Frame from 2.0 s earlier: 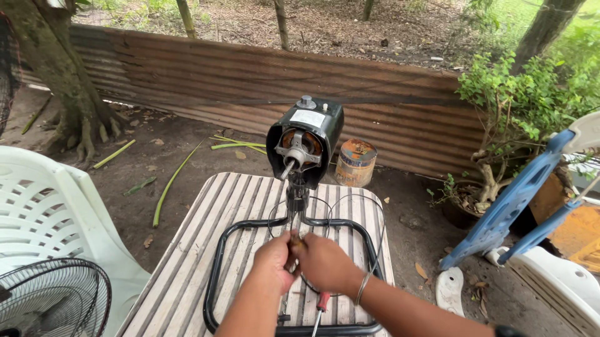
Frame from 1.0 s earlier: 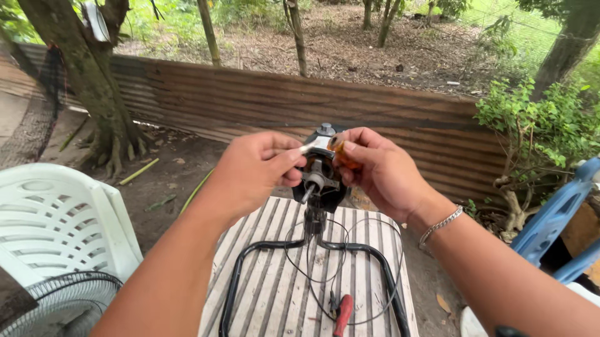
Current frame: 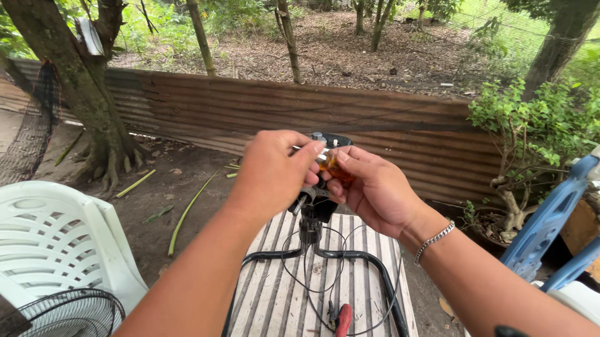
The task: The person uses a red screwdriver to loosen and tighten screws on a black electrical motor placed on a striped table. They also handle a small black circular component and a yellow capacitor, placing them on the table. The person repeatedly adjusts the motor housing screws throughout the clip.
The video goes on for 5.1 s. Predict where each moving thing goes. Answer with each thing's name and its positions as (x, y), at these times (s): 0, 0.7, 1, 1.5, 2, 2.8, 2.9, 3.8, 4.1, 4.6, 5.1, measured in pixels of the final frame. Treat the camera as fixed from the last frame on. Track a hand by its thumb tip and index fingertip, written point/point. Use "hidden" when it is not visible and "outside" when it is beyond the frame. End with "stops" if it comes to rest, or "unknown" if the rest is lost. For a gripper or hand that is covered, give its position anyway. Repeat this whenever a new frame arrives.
stubby orange screwdriver: (336, 166) (356, 166) (361, 163) (364, 127) (349, 132) (337, 131) (335, 131) (340, 132) (338, 136) (383, 172) (343, 307)
short metal screwdriver bit: (317, 154) (334, 158) (343, 161) (343, 129) (332, 141) (325, 141) (324, 141) (327, 140) (322, 143) (366, 166) hidden
small dark gray fan knob: (318, 137) (318, 137) (318, 137) (318, 137) (325, 144) hidden hidden hidden (317, 135) (259, 175) (284, 320)
left hand: (316, 146)/(315, 152) (327, 154)/(321, 175) (342, 159)/(338, 182) (323, 124)/(316, 137) (329, 144)/(319, 139) (328, 141)/(318, 137) (328, 141)/(319, 138) (323, 130)/(319, 128) (317, 122)/(317, 131) (258, 170)/(263, 175) (286, 314)/(276, 312)
right hand: (344, 150)/(333, 160) (358, 147)/(356, 160) (359, 144)/(358, 161) (357, 109)/(361, 128) (339, 121)/(349, 137) (331, 124)/(344, 131) (328, 124)/(341, 133) (332, 122)/(340, 135) (330, 119)/(338, 135) (385, 154)/(385, 174) (346, 287)/(348, 313)

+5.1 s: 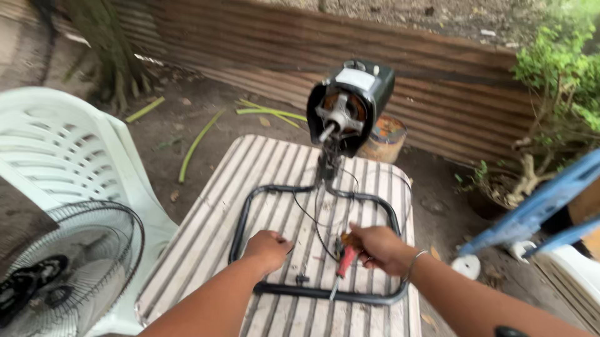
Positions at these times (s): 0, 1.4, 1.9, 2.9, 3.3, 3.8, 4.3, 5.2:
stubby orange screwdriver: (349, 240) (283, 263) (279, 272) stops
small dark gray fan knob: (288, 247) (292, 276) (292, 276) hidden hidden hidden hidden hidden
red-handled screwdriver: (343, 267) (340, 262) (358, 239) (378, 5) (371, 3) (370, 8) (372, 18) (370, 17)
left hand: (291, 243)/(281, 240) (281, 270)/(273, 266) (277, 174)/(273, 175) (349, 78)/(350, 68) (350, 80)/(351, 70) (357, 62)/(357, 53) (369, 50)/(358, 49) (366, 44)/(359, 44)
right hand: (352, 224)/(351, 247) (327, 260)/(332, 255) (354, 246)/(364, 231) (374, 11)/outside (367, 10)/outside (368, 16)/outside outside outside

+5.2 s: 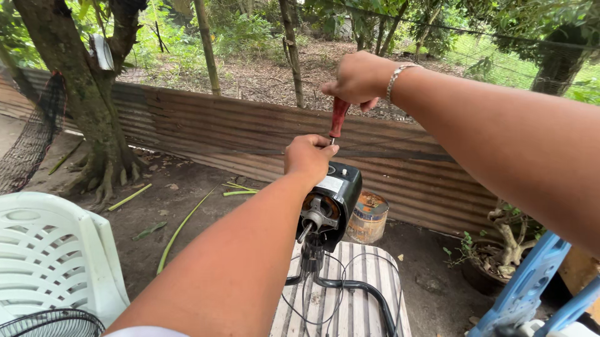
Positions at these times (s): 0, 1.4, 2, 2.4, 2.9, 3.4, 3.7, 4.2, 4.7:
red-handled screwdriver: (337, 125) (327, 124) (326, 124) (331, 126) (337, 126) (324, 127) (326, 126) (326, 126) (332, 124)
left hand: (335, 148)/(329, 147) (340, 178)/(303, 181) (356, 194)/(313, 185) (356, 195)/(308, 182) unknown
right hand: (328, 93)/(352, 108) (318, 106)/(320, 108) (309, 104)/(332, 111) (316, 99)/(338, 105) (328, 104)/(344, 108) (312, 104)/(314, 100) (311, 101)/(318, 102) (308, 96)/(332, 108) (318, 100)/(326, 105)

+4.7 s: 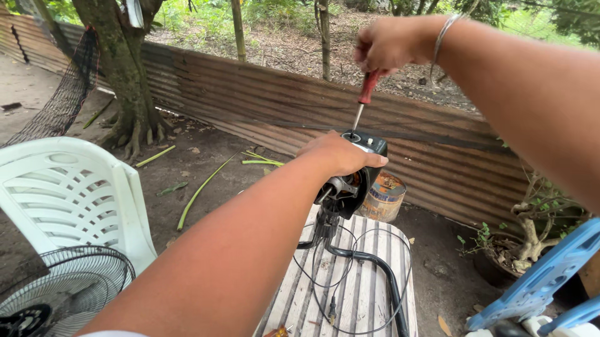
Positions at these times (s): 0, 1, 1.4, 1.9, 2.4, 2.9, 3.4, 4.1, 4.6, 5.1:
right hand: (356, 67)/(363, 73) (359, 61)/(386, 77) (358, 63)/(367, 60) (361, 62)/(370, 65) (363, 69)/(371, 66) (350, 66)/(359, 64) (370, 67)/(373, 64) (362, 71)/(377, 64) (354, 75)/(360, 60) (353, 60)/(377, 70)

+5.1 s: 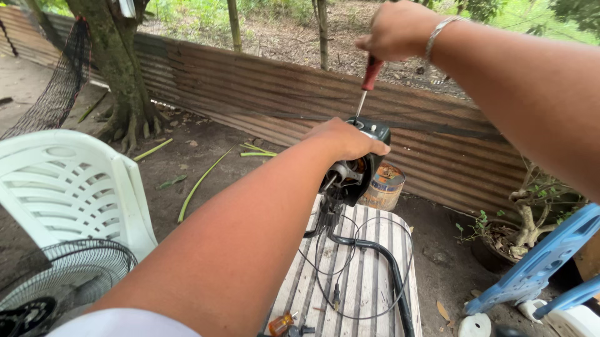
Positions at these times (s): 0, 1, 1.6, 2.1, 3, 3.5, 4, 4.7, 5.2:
right hand: (356, 47)/(380, 58) (353, 59)/(365, 60) (351, 63)/(350, 47) (364, 60)/(386, 60) (351, 60)/(362, 52) (365, 61)/(373, 53) (364, 58)/(392, 64) (356, 52)/(387, 64) (362, 58)/(376, 65)

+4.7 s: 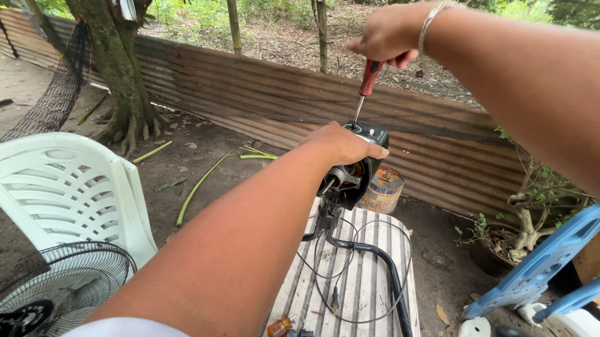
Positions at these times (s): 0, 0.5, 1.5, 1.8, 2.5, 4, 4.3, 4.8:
right hand: (355, 54)/(386, 66) (361, 59)/(375, 67) (361, 48)/(386, 62) (357, 52)/(380, 66) (362, 44)/(382, 64) (355, 47)/(374, 55) (362, 57)/(364, 53) (361, 46)/(384, 56)

